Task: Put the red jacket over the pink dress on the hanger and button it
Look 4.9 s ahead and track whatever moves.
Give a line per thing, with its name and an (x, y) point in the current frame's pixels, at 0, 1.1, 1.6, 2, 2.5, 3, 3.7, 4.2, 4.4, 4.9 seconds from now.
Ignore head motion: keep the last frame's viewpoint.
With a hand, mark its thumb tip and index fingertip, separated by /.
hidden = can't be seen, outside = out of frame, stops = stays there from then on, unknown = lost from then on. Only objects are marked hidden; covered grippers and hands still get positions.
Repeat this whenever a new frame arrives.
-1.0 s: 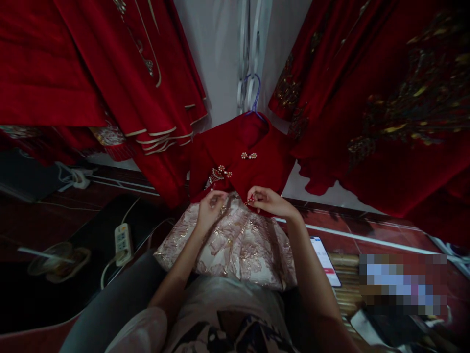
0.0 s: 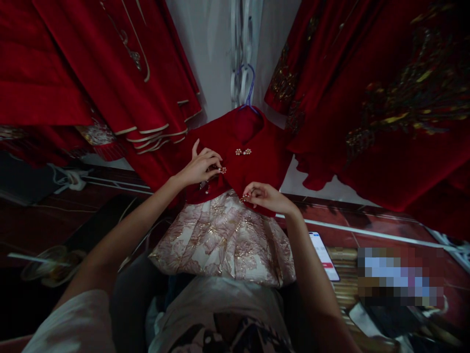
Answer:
red jacket with flower buttons: (239, 162) (244, 164) (246, 162) (240, 169) (242, 133) (242, 134) (203, 159) stops
pink brocade dress: (226, 238) (226, 238) (226, 238) (226, 238) (226, 238) (226, 238) (225, 222) (226, 222) stops
left hand: (221, 172)/(222, 169) (248, 153)/(248, 153) (248, 153)/(248, 151) (229, 153)/(226, 153) (207, 130)/(207, 131) (202, 132)/(203, 127) (210, 129)/(206, 139) (194, 152)/(187, 160) (211, 166)/(201, 170) (245, 164)/(243, 168)
right hand: (244, 200)/(245, 197) (253, 211)/(251, 206) (252, 203)/(250, 195) (242, 138)/(247, 133) (284, 132)/(285, 132) (280, 130)/(279, 130) (285, 134)/(284, 136) (297, 154)/(298, 157) (285, 171)/(287, 174) (291, 134)/(287, 136)

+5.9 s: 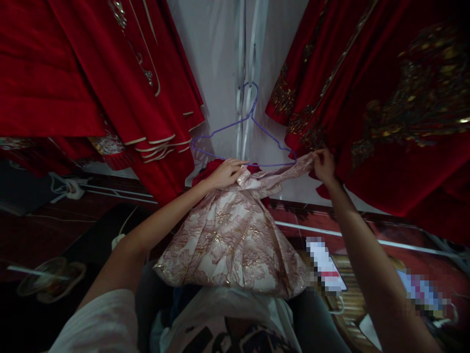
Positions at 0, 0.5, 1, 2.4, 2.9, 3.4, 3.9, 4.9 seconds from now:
red jacket with flower buttons: (211, 170) (211, 170) (211, 170) (211, 170) (211, 170) (211, 170) (211, 170) (200, 169)
pink brocade dress: (235, 233) (236, 233) (233, 229) (238, 229) (238, 229) (238, 229) (239, 227) (241, 221)
left hand: (245, 171)/(244, 177) (245, 165)/(247, 169) (198, 155)/(196, 156) (200, 155)/(200, 157) (197, 151)/(197, 153) (200, 146)/(199, 149) (205, 143)/(207, 149) (203, 140)/(200, 139)
right hand: (315, 155)/(312, 154) (284, 135)/(280, 134) stops

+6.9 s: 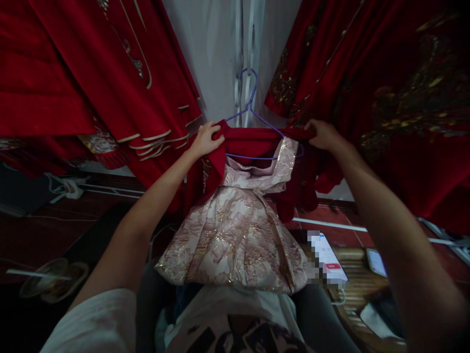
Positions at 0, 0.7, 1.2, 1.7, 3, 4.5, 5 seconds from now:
red jacket with flower buttons: (246, 145) (248, 144) (246, 159) (244, 162) stops
left hand: (224, 137)/(222, 137) (229, 148)/(228, 143) (236, 163)/(232, 155) (238, 167)/(240, 163) (245, 166)/(247, 163) (216, 173)/(211, 168) (220, 175)/(215, 169)
right hand: (311, 140)/(305, 133) (271, 130)/(269, 138) (252, 150)/(244, 155) (243, 161)/(245, 156) (245, 164)/(248, 151) (226, 171)/(226, 166) (224, 170)/(223, 166)

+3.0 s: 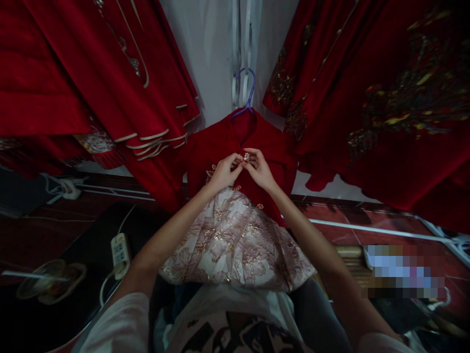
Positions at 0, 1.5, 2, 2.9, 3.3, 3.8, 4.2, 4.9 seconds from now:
left hand: (242, 165)/(245, 162) (214, 173)/(209, 167) (218, 174)/(213, 168) (217, 173)/(214, 169) (218, 174)/(216, 170) (209, 188)/(208, 187) (219, 196)/(213, 190) (222, 200)/(218, 194)
right hand: (243, 163)/(246, 150) (224, 170)/(223, 165) (222, 169)/(221, 165) (221, 170)/(218, 167) (221, 169)/(220, 168) (242, 192)/(243, 188) (239, 194)/(244, 189) (223, 195)/(224, 192)

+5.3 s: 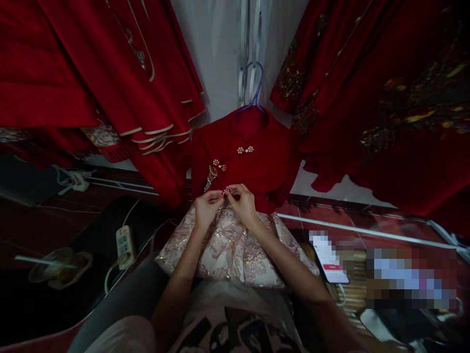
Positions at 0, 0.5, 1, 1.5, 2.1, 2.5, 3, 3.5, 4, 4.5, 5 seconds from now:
left hand: (223, 197)/(222, 193) (202, 191)/(200, 187) (205, 193)/(203, 190) (203, 193)/(203, 190) (200, 193)/(199, 189) (202, 193)/(200, 189) stops
right hand: (228, 191)/(227, 189) (284, 213)/(284, 204) (313, 244)/(318, 230) (316, 247)/(320, 232) (319, 254)/(325, 237) stops

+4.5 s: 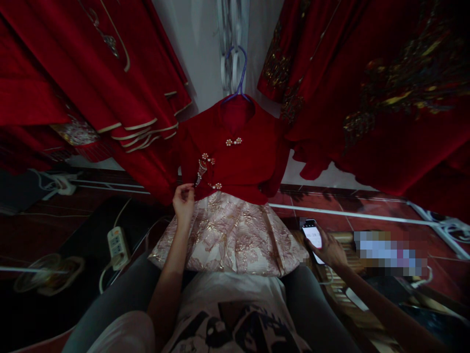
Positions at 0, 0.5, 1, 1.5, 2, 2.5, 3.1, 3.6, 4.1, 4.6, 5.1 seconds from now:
left hand: (193, 189)/(192, 186) (193, 189)/(192, 186) (199, 189)/(197, 183) (209, 189)/(204, 181) (218, 192)/(217, 175) (217, 188)/(209, 185) (215, 193)/(214, 192) (217, 192)/(218, 187) (216, 190)/(215, 188) stops
right hand: (310, 239)/(317, 224) (309, 239)/(316, 224) (300, 217)/(311, 206) (314, 183)/(311, 190) (215, 174)/(214, 173) (224, 181)/(224, 177) (222, 182)/(221, 181) (225, 187)/(226, 184) (222, 189)/(221, 187) (220, 190)/(220, 187) (219, 189)/(219, 186)

